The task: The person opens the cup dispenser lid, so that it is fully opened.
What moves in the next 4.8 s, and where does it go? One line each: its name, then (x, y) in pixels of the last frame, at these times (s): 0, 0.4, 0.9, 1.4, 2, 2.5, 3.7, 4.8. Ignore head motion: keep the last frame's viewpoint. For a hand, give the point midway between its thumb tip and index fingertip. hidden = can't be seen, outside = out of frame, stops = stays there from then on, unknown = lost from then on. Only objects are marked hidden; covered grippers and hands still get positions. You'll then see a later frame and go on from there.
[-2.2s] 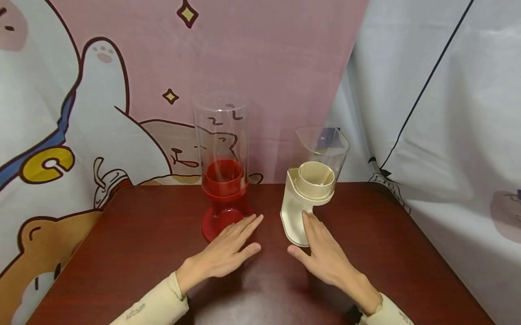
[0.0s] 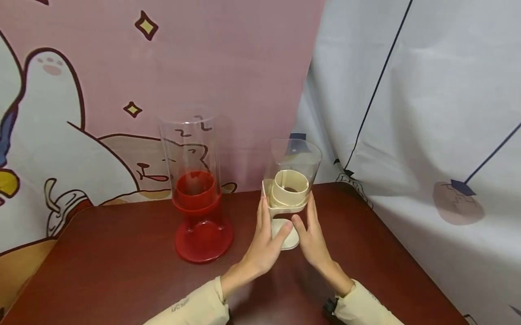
cream cup dispenser base: (286, 207) (283, 207) (283, 209) (285, 232) (287, 255) stops
clear D-shaped dispenser lid: (292, 172) (291, 172) (291, 173) (293, 195) (298, 219) (295, 219) (297, 216) (299, 213)
left hand: (282, 208) (274, 202) (280, 194) (279, 220) (279, 246) (281, 248) (286, 248) (287, 249)
right hand: (309, 204) (311, 191) (300, 192) (301, 218) (311, 235) (312, 212) (317, 201) (323, 200)

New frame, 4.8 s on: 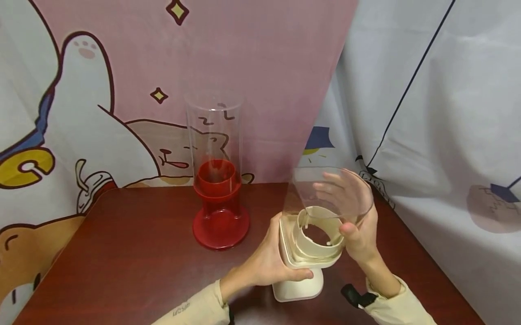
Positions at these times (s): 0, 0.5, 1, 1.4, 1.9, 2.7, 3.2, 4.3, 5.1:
clear D-shaped dispenser lid: (326, 208) (386, 176) (378, 178) (369, 189) (360, 198) (356, 203) stops
left hand: (308, 243) (307, 244) (307, 244) (307, 245) (307, 244) (306, 244) (306, 244) (297, 231) (291, 230)
right hand: (354, 196) (430, 170) (406, 167) (391, 179) (374, 188) (371, 198) (396, 195) (349, 226) (341, 212)

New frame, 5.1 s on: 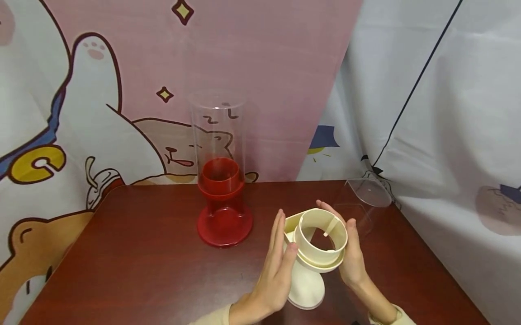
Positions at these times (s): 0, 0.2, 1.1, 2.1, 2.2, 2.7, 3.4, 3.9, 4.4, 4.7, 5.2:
cream cup dispenser base: (313, 254) (313, 256) (313, 222) (316, 203) stops
left hand: (293, 229) (295, 224) (301, 192) (306, 174) (305, 174) (297, 191) (263, 239) (217, 237) (191, 188) (198, 179) (214, 203)
right hand: (344, 212) (345, 220) (345, 194) (346, 178) (345, 178) (353, 197) (329, 233) (305, 227) (264, 196) (247, 190) (253, 179)

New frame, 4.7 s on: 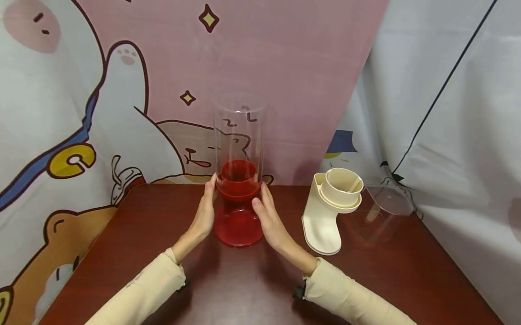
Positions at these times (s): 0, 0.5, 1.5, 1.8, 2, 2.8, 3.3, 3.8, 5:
red cup dispenser base: (239, 203) (243, 206) (245, 209) (244, 209) (244, 210) (244, 233) (244, 264) (246, 265) (249, 265)
tall clear cylindrical dispenser lid: (239, 145) (241, 149) (243, 151) (242, 152) (241, 152) (240, 169) (240, 197) (240, 199) (252, 195)
left hand: (217, 179) (233, 203) (228, 197) (217, 168) (227, 171) (225, 197) (219, 225) (228, 247) (247, 252)
right hand: (264, 191) (270, 181) (275, 185) (276, 172) (272, 173) (268, 198) (274, 228) (276, 219) (280, 176)

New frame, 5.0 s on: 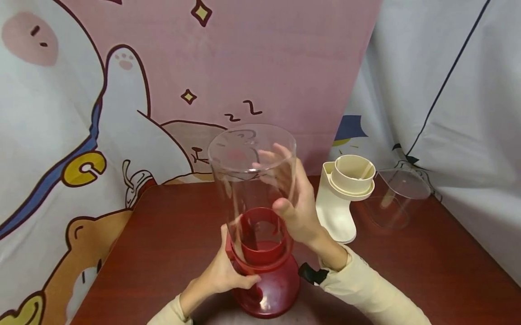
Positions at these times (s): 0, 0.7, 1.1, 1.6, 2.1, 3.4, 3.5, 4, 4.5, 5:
red cup dispenser base: (260, 261) (262, 261) (263, 263) (262, 264) (262, 263) (262, 262) (262, 262) (256, 262) (244, 262) (236, 254)
tall clear cylindrical dispenser lid: (255, 193) (246, 193) (277, 159) (287, 155) (282, 184) (286, 198) stops
left hand: (257, 248) (257, 250) (255, 249) (254, 251) (255, 251) (241, 249) (232, 242) (232, 236) (212, 227) (211, 223)
right hand: (282, 172) (270, 161) (305, 118) (310, 127) (296, 166) (309, 214) (299, 215) (276, 218) (275, 226) (262, 222)

